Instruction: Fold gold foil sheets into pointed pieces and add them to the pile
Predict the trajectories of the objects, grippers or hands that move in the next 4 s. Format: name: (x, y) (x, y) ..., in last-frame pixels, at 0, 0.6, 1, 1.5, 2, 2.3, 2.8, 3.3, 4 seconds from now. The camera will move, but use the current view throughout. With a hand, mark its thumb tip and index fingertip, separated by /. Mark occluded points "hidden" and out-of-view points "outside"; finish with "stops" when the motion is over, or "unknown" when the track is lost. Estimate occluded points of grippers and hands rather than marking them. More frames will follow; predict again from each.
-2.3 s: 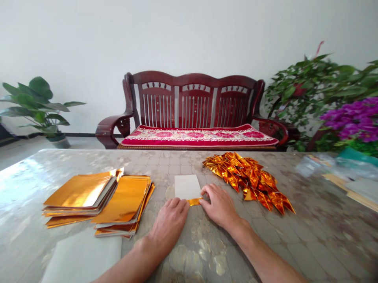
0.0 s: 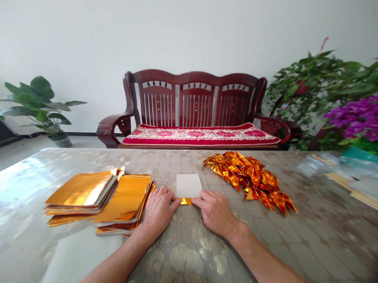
left hand: (179, 198)/(174, 204) (178, 199)/(174, 203) (184, 206)/(188, 207) (181, 214)/(186, 209) (179, 215)/(184, 210) (178, 215)/(182, 211) (175, 215)/(180, 213) (178, 208)/(179, 210) (185, 207)/(187, 208)
right hand: (200, 203)/(193, 204) (198, 205)/(192, 205) (198, 206)/(191, 204) (200, 209)/(192, 205) (208, 209)/(196, 203) (214, 209)/(201, 202) (220, 199)/(216, 204) (202, 201)/(200, 204) (202, 198)/(199, 201)

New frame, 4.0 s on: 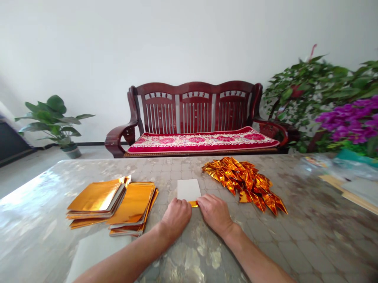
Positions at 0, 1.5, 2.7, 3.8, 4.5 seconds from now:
gold foil sheet with white back: (189, 193) (189, 193) (194, 198) stops
left hand: (185, 210)/(188, 211) (184, 205)/(185, 208) (187, 206)/(182, 212) stops
right hand: (200, 201)/(198, 204) (201, 206)/(192, 198) (204, 204)/(204, 209) (207, 207)/(208, 210) (206, 207)/(207, 209)

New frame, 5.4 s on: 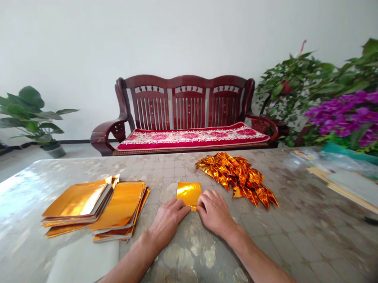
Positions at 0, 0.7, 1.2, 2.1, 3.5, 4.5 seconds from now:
left hand: (186, 215)/(192, 211) (182, 215)/(187, 216) (187, 224)/(194, 210) (177, 211)/(175, 217) (179, 205)/(177, 198) (184, 204)/(175, 186)
right hand: (201, 204)/(201, 207) (200, 205)/(202, 208) (200, 206)/(194, 196) (201, 204)/(200, 190) (202, 204)/(197, 191) (200, 203)/(197, 192)

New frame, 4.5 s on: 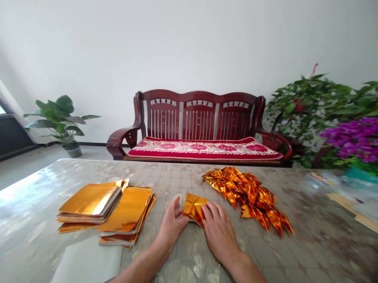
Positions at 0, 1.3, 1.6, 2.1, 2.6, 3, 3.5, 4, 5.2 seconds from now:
left hand: (189, 217)/(180, 197) (186, 221)/(183, 197) (175, 208)/(178, 190) (183, 217)/(192, 202) (186, 218)/(193, 207) (185, 216)/(189, 213) (186, 215)/(188, 213) (186, 218)/(189, 219) (184, 215)/(177, 220)
right hand: (206, 218)/(202, 206) (206, 218)/(202, 204) (201, 222)/(194, 216) (199, 226)/(195, 204) (200, 222)/(194, 219) (202, 219)/(197, 216) (202, 215)/(202, 212) (198, 223)/(199, 223) (202, 217)/(202, 221)

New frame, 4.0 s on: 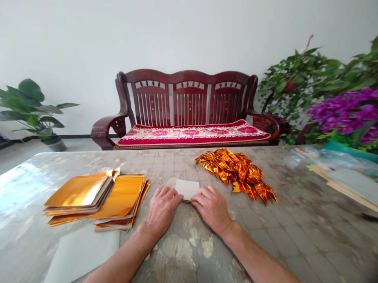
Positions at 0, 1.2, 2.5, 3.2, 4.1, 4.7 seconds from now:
left hand: (181, 199)/(183, 199) (179, 196)/(172, 201) (178, 197)/(173, 199) (182, 203)/(188, 199) (180, 213)/(186, 203) (177, 216)/(184, 203)

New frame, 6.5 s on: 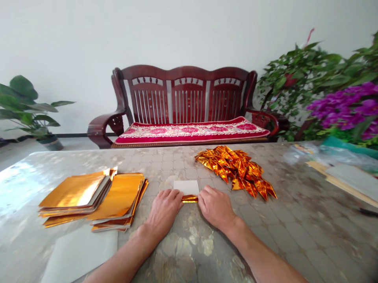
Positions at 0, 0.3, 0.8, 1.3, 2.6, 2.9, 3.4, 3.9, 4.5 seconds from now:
gold foil sheet with white back: (187, 191) (187, 191) (189, 198) (187, 210) (193, 209) (192, 205) (191, 201) stops
left hand: (183, 203)/(183, 199) (181, 199)/(183, 195) (178, 199)/(181, 203) (177, 201)/(184, 206) (192, 226)/(188, 205) (189, 223)/(188, 207) (184, 205)/(184, 207) (181, 202)/(178, 206) (177, 204)/(176, 209)
right hand: (201, 195)/(202, 201) (200, 194)/(201, 199) (194, 201)/(199, 209) (197, 202)/(186, 202) (209, 215)/(195, 207) (202, 208)/(197, 207) (200, 203)/(200, 202) (200, 197)/(203, 203) (200, 197)/(203, 200)

